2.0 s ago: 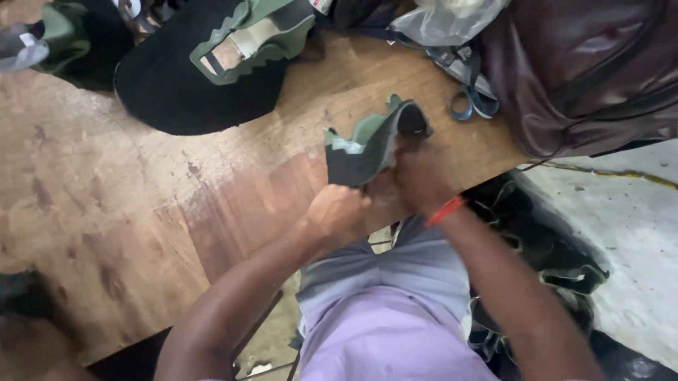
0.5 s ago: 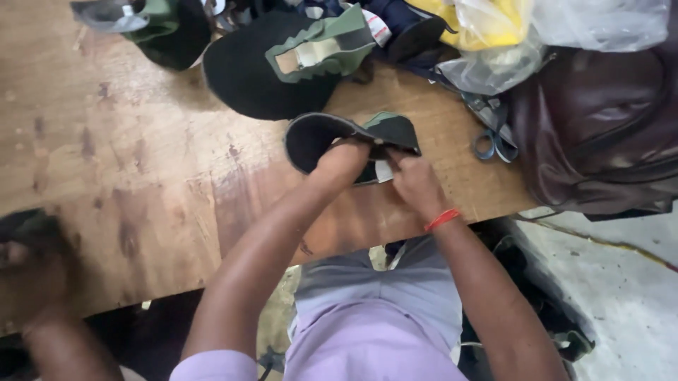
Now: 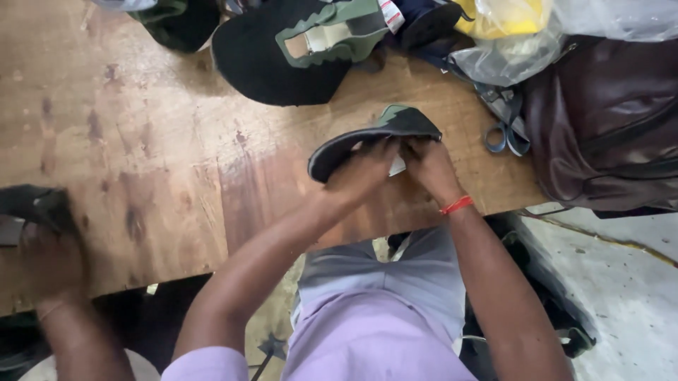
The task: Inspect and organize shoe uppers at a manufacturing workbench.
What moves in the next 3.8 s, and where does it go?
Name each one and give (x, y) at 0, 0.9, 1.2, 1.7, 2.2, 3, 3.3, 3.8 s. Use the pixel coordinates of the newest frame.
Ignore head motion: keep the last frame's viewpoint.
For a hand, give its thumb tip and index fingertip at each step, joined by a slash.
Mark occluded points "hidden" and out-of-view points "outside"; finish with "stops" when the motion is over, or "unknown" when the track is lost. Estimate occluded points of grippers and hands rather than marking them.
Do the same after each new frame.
black and green shoe upper: (373, 135) (397, 137) (395, 139) (400, 130) (392, 129) (397, 141) (397, 160) (396, 143)
left hand: (381, 164)/(390, 146) (413, 152)/(409, 156) (410, 155)/(406, 164) (401, 151)/(413, 142) (404, 150)/(409, 143) (396, 170)/(399, 160) (398, 179)/(407, 155) (386, 166)/(392, 151)
right hand: (406, 153)/(399, 138) (426, 137)/(427, 125) (420, 153)/(421, 143) (426, 172)/(422, 163) (428, 162)/(426, 155) (427, 190)/(428, 186) (407, 208)/(415, 181) (387, 199)/(398, 165)

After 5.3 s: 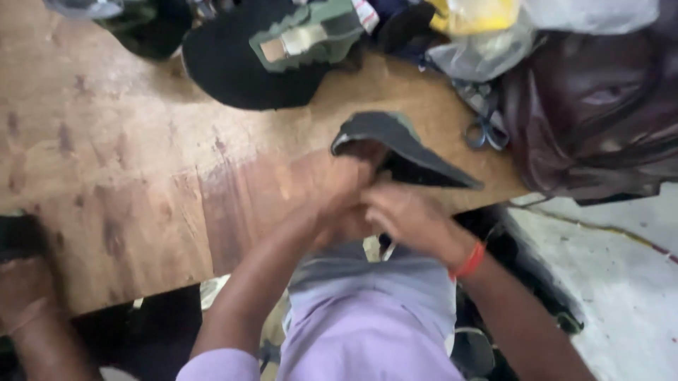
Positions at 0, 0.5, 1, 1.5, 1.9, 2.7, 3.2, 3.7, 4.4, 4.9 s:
black and green shoe upper: (400, 148) (407, 136) (410, 132) (408, 145) (406, 146) (413, 140) (419, 144) (418, 153) (427, 149) (419, 157)
left hand: (385, 175)/(384, 149) (370, 145)/(380, 131) (364, 146)/(375, 131) (368, 159)/(375, 139) (372, 158)/(377, 142) (377, 165)/(375, 163) (390, 177)/(391, 164) (384, 200)/(393, 169) (398, 227)/(410, 183) (411, 227)/(395, 193)
right hand: (371, 220)/(370, 210) (388, 142)/(386, 127) (398, 146)/(391, 122) (410, 159)/(395, 133) (409, 166)/(390, 140) (405, 155)/(400, 131) (417, 152)/(414, 137) (426, 171)/(413, 148) (424, 177)/(423, 163) (387, 186)/(374, 165)

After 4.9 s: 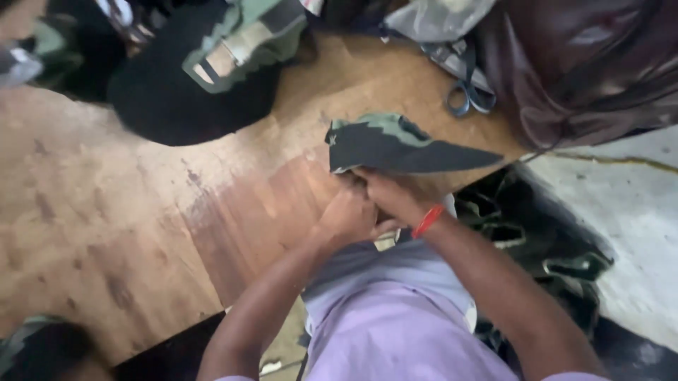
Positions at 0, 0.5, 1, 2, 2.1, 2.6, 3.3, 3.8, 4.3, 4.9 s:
black and green shoe upper: (397, 150) (402, 168) hidden hidden hidden hidden hidden hidden hidden hidden
black and green shoe upper: (203, 78) (203, 78) (191, 73) (366, 287) (368, 294) (324, 207) (291, 171) (327, 177) (353, 129) (364, 118)
left hand: (403, 227)/(380, 192) (356, 178)/(359, 131) (230, 68)/(234, 60) (330, 155)/(327, 94) (335, 158)/(349, 98) (344, 175)/(349, 165) (331, 177)/(339, 156) (339, 174)/(334, 153) (343, 159)/(343, 140) (353, 165)/(356, 150)
right hand: (371, 186)/(355, 166) (356, 222)/(346, 207) (341, 226)/(332, 220) (419, 208)/(399, 185) (413, 209)/(389, 186) (398, 165)/(373, 141) (375, 148)/(358, 138) (410, 176)/(408, 169) (382, 153)/(372, 130) (381, 140)/(383, 131)

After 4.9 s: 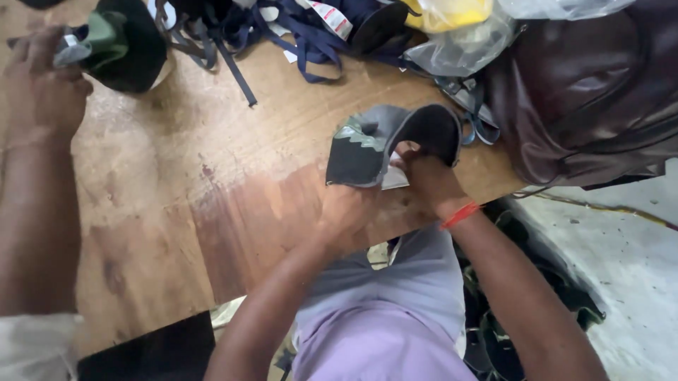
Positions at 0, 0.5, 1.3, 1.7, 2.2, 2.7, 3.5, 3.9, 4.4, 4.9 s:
black and green shoe upper: (390, 143) (383, 148) (403, 127) (388, 160) (390, 164) (395, 157) (380, 158) (379, 142) (394, 127) (388, 165)
left hand: (370, 186)/(374, 172) (387, 189)/(382, 161) (385, 185)/(378, 170) (384, 184)/(382, 160) (419, 211)/(411, 159) (389, 179)/(390, 154) (366, 188)/(369, 174) (377, 168)/(371, 145) (387, 155)/(387, 140) (376, 172)/(379, 163)
right hand: (398, 165)/(401, 156) (396, 172)/(392, 164) (383, 120)/(386, 113) (366, 157)/(356, 148) (396, 172)/(393, 152) (391, 204)/(381, 191) (389, 185)/(383, 162) (391, 188)/(394, 178) (402, 185)/(407, 186) (398, 192)/(390, 168)

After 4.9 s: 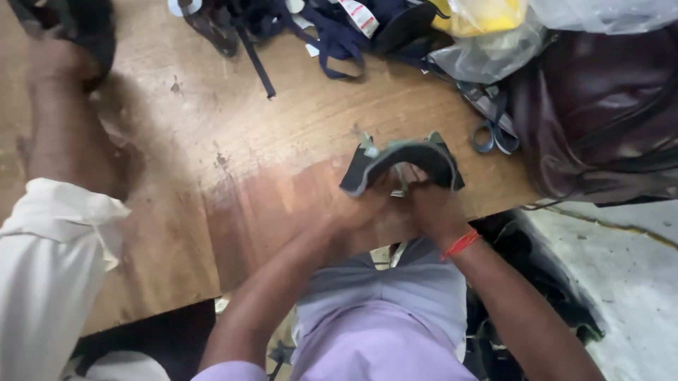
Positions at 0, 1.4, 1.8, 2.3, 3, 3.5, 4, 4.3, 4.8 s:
black and green shoe upper: (403, 162) (402, 167) (404, 166) (418, 157) (346, 151) (357, 159) (363, 161) (365, 168) (370, 160)
left hand: (390, 169)/(393, 160) (390, 200)/(405, 177) (374, 211)/(377, 200) (382, 206)/(378, 202) (356, 159)/(359, 145) (370, 173)/(369, 148) (381, 161)/(382, 143) (380, 158)/(382, 143) (381, 137)/(376, 123)
right hand: (410, 191)/(404, 164) (427, 200)/(425, 179) (392, 198)/(387, 186) (444, 183)/(444, 174) (387, 166)/(386, 155) (392, 173)/(387, 159) (408, 174)/(405, 166) (405, 182)/(403, 173) (397, 184)/(403, 176)

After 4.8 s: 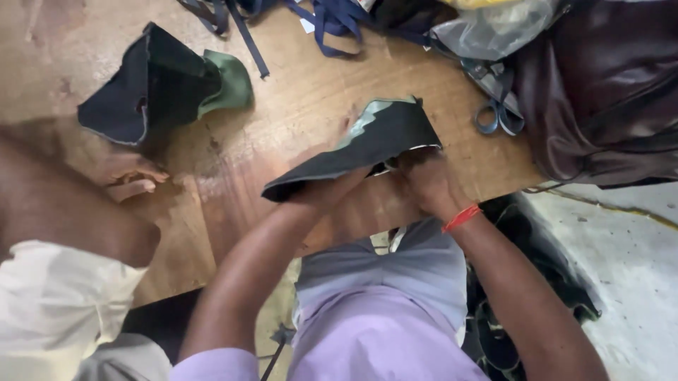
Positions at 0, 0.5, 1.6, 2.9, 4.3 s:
black and green shoe upper: (366, 144) (362, 139) (368, 155) (406, 144) (426, 149)
left hand: (377, 120)/(372, 105) (374, 156)/(368, 141) (387, 203)/(384, 180) (382, 175)/(377, 163) (380, 177)/(381, 167)
right hand: (394, 169)/(400, 161) (362, 194)/(376, 153) (375, 175)/(378, 170) (389, 164)/(377, 146) (411, 146)/(404, 128)

